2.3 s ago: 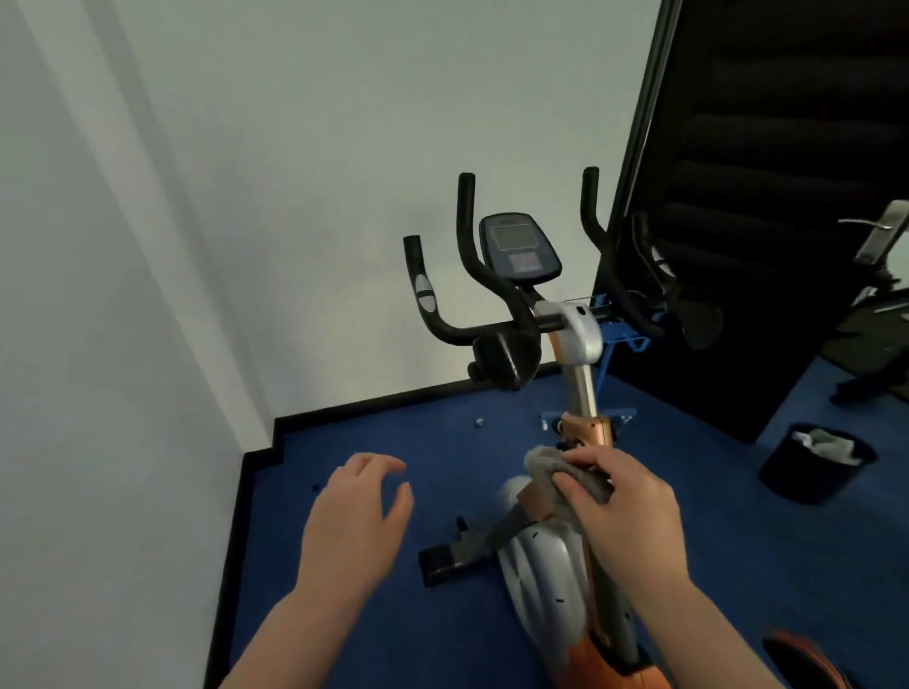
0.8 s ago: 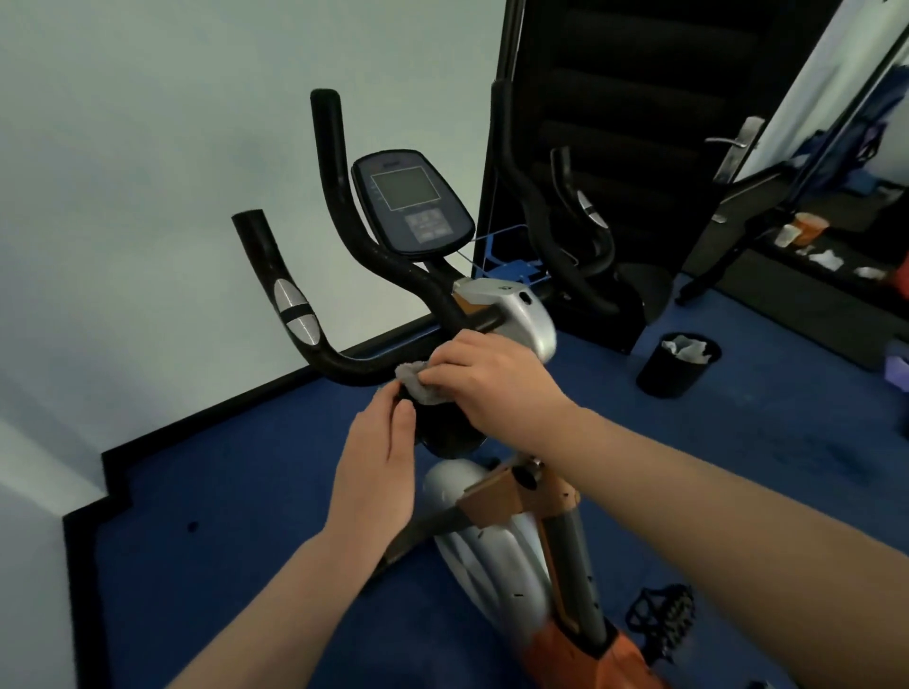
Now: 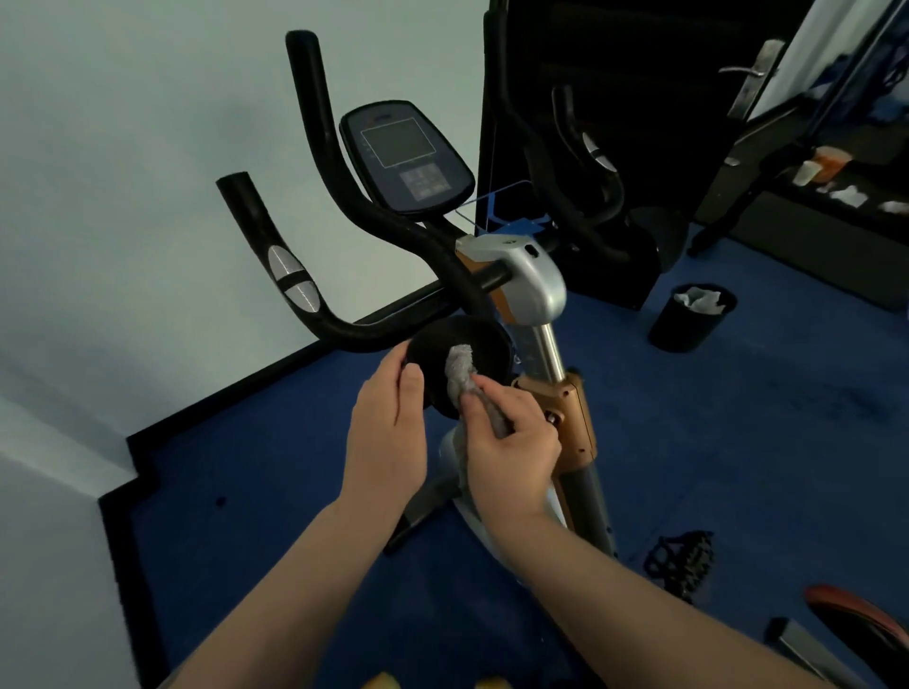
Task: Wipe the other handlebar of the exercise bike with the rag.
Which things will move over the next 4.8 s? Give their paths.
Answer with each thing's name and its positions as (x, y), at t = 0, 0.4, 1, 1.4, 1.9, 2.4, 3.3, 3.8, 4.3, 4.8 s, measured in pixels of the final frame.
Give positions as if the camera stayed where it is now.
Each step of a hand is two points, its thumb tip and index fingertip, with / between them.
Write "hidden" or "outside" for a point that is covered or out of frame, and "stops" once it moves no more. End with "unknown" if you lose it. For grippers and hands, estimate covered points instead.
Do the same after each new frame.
gray rag: (464, 378) (441, 364) (529, 264) (474, 268) (464, 280) (439, 251) (384, 224) (333, 187) (332, 132) (352, 81)
left hand: (410, 363)/(421, 333) (409, 364)/(422, 332) (388, 300)/(406, 283) (422, 289)/(424, 271) (421, 296)/(425, 288) (420, 293)/(425, 289) (272, 198)/(256, 160) (262, 187)/(256, 165) stops
right hand: (466, 397)/(467, 372) (444, 367)/(449, 353) (530, 243)/(531, 222) (459, 266)/(465, 255) (455, 280)/(465, 274) (432, 238)/(432, 231) (369, 215)/(377, 202) (312, 170)/(322, 160) (320, 115)/(329, 104) (340, 42)/(339, 29)

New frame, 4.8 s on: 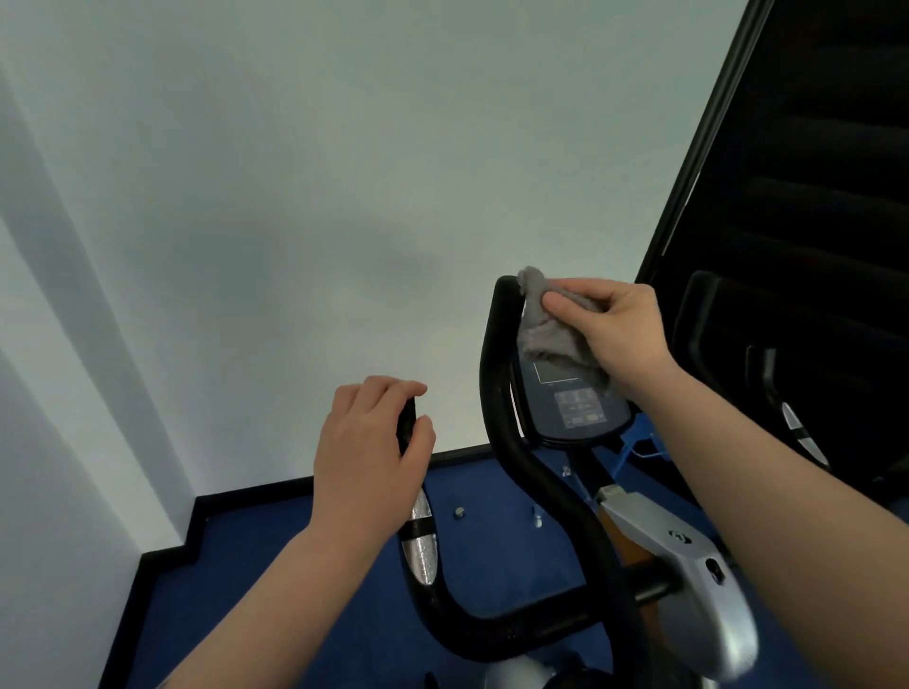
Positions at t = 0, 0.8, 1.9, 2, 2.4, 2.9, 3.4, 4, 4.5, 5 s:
gray rag: (548, 327) (503, 389) (618, 594) (605, 512) (484, 298) (474, 346) (479, 419) (546, 524) (625, 635) (643, 566)
left hand: (420, 414)/(425, 388) (434, 430)/(421, 384) (435, 430)/(423, 387) (433, 432)/(421, 387) (427, 435)/(420, 387) (425, 432)/(418, 386) (424, 429)/(417, 385) (425, 431)/(416, 384) (506, 512)/(490, 443) (590, 672)/(584, 611)
right hand: (549, 294)/(551, 280) (515, 370)/(507, 363) (622, 578)/(611, 555) (611, 488)/(600, 469) (496, 286)/(490, 285) (477, 360)/(481, 376) (484, 429)/(479, 431) (561, 545)/(562, 552) (629, 672)/(612, 670) (647, 572)/(633, 555)

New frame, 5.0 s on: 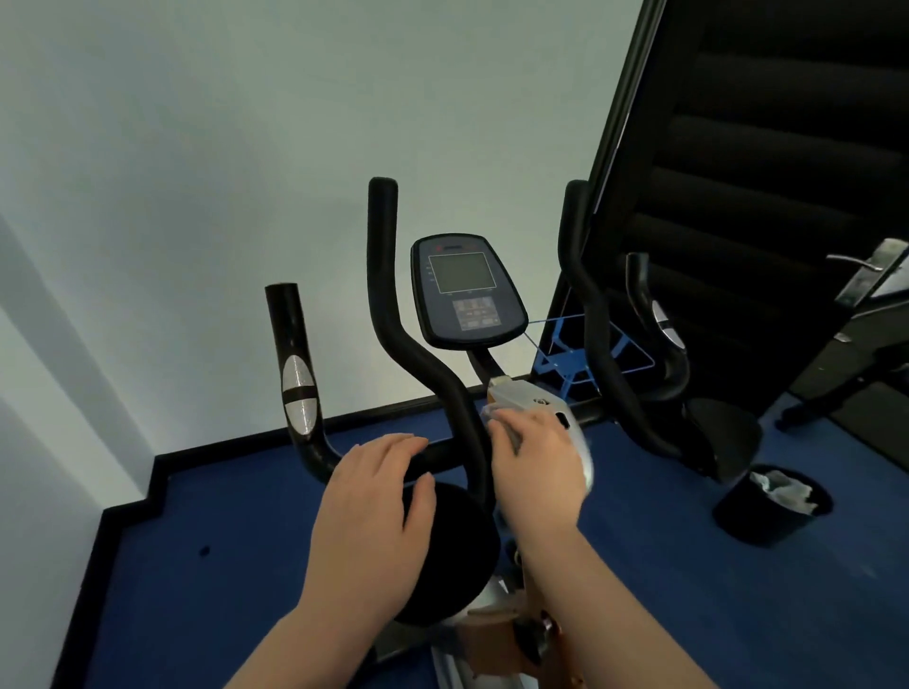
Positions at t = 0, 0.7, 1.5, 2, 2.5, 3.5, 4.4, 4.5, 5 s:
gray rag: (497, 415) (425, 424) (350, 489) (278, 415) (274, 344) (274, 400) (390, 470) (370, 481) (281, 442)
left hand: (427, 475)/(431, 438) (404, 483)/(414, 443) (272, 413)/(271, 363) (261, 327)/(268, 276) (238, 296)/(267, 275) (273, 314)/(304, 283) (303, 366)/(333, 357) (302, 367)/(334, 358) (258, 321)/(279, 283)
right hand: (498, 418)/(491, 409) (426, 411)/(409, 398) (335, 467)/(362, 460) (283, 377)/(319, 394) (279, 311)/(291, 332) (281, 336)/(288, 356) (380, 480)/(376, 450) (353, 490)/(353, 454) (273, 420)/(308, 437)

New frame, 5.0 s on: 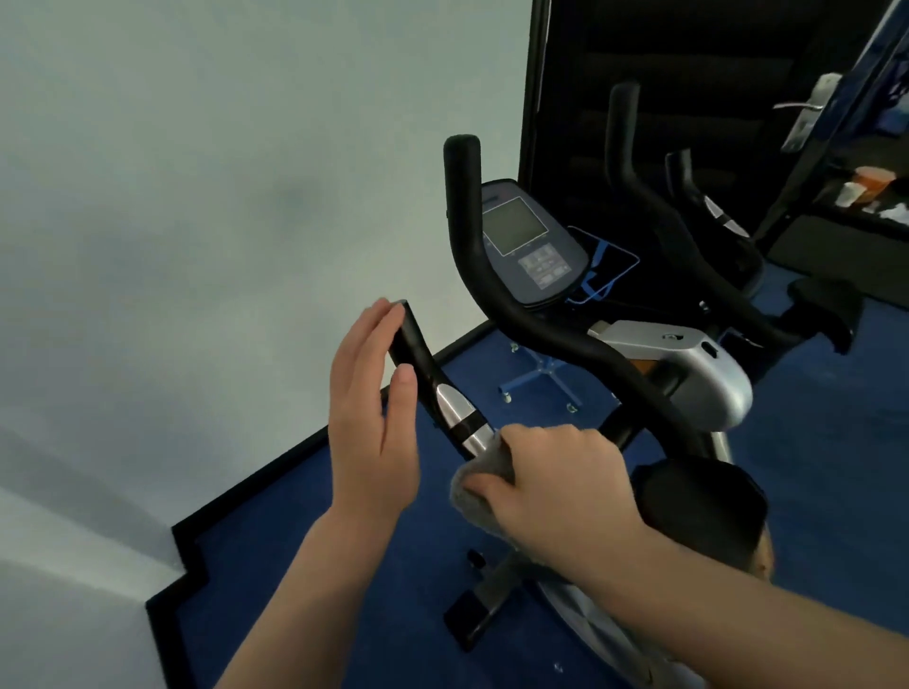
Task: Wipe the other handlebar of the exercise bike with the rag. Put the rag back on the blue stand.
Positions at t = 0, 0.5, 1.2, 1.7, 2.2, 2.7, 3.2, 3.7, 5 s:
gray rag: (480, 486) (499, 473) (419, 376) (390, 319) (514, 466) outside outside hidden outside
left hand: (398, 361)/(399, 307) (386, 354)/(402, 304) (356, 341)/(381, 300) (326, 327)/(339, 277) (398, 465)/(405, 403) outside outside unknown
right hand: (459, 466)/(505, 469) (499, 520)/(528, 450) (396, 390)/(449, 396) (374, 308)/(404, 316) (523, 482)/(547, 461) outside outside unknown

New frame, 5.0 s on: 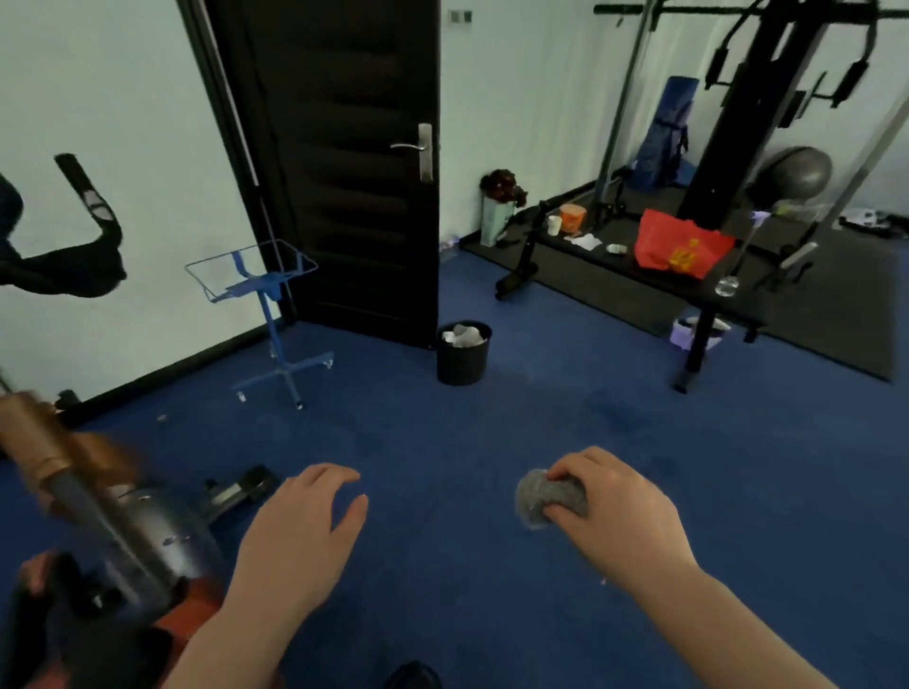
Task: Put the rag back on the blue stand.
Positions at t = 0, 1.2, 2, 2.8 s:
gray rag: (544, 497) (389, 219) (279, 211) (257, 278)
left hand: (365, 491)/(362, 469) (321, 225)/(313, 225) (229, 222)/(224, 223) (239, 260)/(234, 262)
right hand: (549, 504)/(548, 483) (390, 219)/(388, 213) (282, 211)/(277, 208) (260, 276)/(258, 275)

